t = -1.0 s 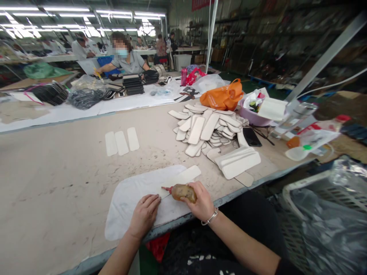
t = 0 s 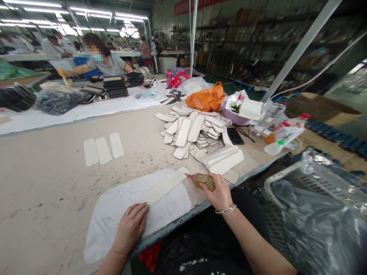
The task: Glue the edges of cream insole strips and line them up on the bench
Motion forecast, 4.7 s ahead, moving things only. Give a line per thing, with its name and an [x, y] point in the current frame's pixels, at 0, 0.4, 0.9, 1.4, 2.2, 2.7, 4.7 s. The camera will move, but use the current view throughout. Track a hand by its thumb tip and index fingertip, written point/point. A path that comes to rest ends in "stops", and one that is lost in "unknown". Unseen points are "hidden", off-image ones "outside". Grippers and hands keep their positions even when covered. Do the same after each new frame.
glue bottle with red nozzle: [202, 181] [183, 193] [202, 174] [207, 181] [207, 177] [210, 175] [211, 177]
cream insole strip: [165, 187] [165, 188] [165, 187] [165, 188] [165, 186] [126, 133] hidden
left hand: [146, 214]/[150, 207] [148, 213]/[151, 208] [149, 208]/[150, 208] [149, 208]/[150, 210] [141, 200]/[143, 202] [111, 123]/[108, 126] unknown
right hand: [203, 185]/[208, 176] [184, 198]/[186, 187] [202, 177]/[207, 169] [207, 183]/[211, 175] [207, 178]/[212, 171] [214, 173]/[215, 168] [216, 175]/[213, 169]

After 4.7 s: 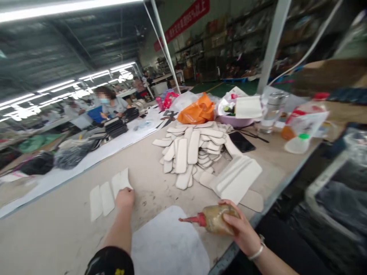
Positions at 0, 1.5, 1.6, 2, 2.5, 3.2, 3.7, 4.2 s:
glue bottle with red nozzle: [218, 219] [239, 215] [244, 214] [261, 217] [260, 217] [242, 227] [227, 250] outside
small stack of cream insole strips: [231, 175] [231, 175] [231, 175] [232, 171] [218, 170] [192, 198] [188, 203] [188, 203]
right hand: [223, 215]/[220, 203] [254, 213]/[244, 202] [260, 213]/[249, 202] [275, 215]/[265, 206] [276, 217]/[263, 205] [253, 224]/[243, 211] [235, 249]/[228, 227] outside

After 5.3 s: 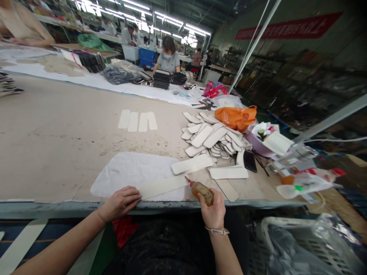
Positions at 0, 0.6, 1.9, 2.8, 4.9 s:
glue bottle with red nozzle: [201, 192] [164, 201] [179, 200] [206, 194] hidden
cream insole strip: [162, 186] [164, 185] [163, 186] [163, 186] [165, 123]
left hand: [136, 201]/[143, 199] [137, 201]/[142, 199] [138, 200]/[143, 198] [140, 198]/[143, 199] [167, 130]/[165, 130]
right hand: [201, 195]/[208, 189] [165, 205]/[170, 194] [183, 205]/[188, 195] [207, 196]/[214, 190] unknown

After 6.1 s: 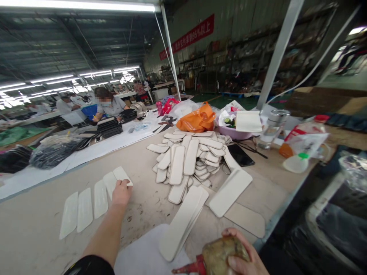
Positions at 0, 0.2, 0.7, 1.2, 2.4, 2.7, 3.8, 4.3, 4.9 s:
glue bottle with red nozzle: [222, 257] [227, 258] [229, 273] outside outside outside outside outside outside
cream insole strip: hidden hidden [187, 217] [187, 219] [185, 230] outside outside stops
left hand: [130, 184]/[130, 182] [140, 194]/[140, 194] [170, 254]/[172, 246] [173, 252]/[173, 251] [164, 273]/[164, 269] outside outside outside outside
right hand: [234, 260]/[226, 236] [237, 260]/[230, 235] outside/[234, 246] outside/[250, 257] outside/[258, 262] outside/[250, 268] outside outside/[250, 273] outside

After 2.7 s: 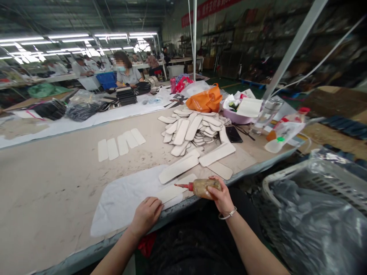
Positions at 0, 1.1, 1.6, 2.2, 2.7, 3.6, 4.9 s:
glue bottle with red nozzle: [205, 188] [179, 200] [205, 185] [176, 201] [184, 202] [188, 196] [209, 189]
cream insole strip: [175, 189] [169, 190] [171, 190] [168, 189] [169, 189] [173, 188] [173, 186]
left hand: [161, 206]/[162, 204] [151, 213]/[156, 208] stops
right hand: [209, 188]/[211, 179] [182, 203]/[183, 193] [206, 186]/[210, 179] [179, 204]/[180, 193] [187, 204]/[188, 194] [192, 200]/[193, 189] [211, 190]/[215, 182]

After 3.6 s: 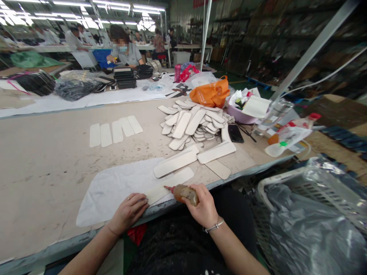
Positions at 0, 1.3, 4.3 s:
glue bottle with red nozzle: [184, 194] [207, 189] [214, 172]
right hand: [188, 198]/[190, 187] [209, 190]/[214, 182] [221, 170]/[221, 166]

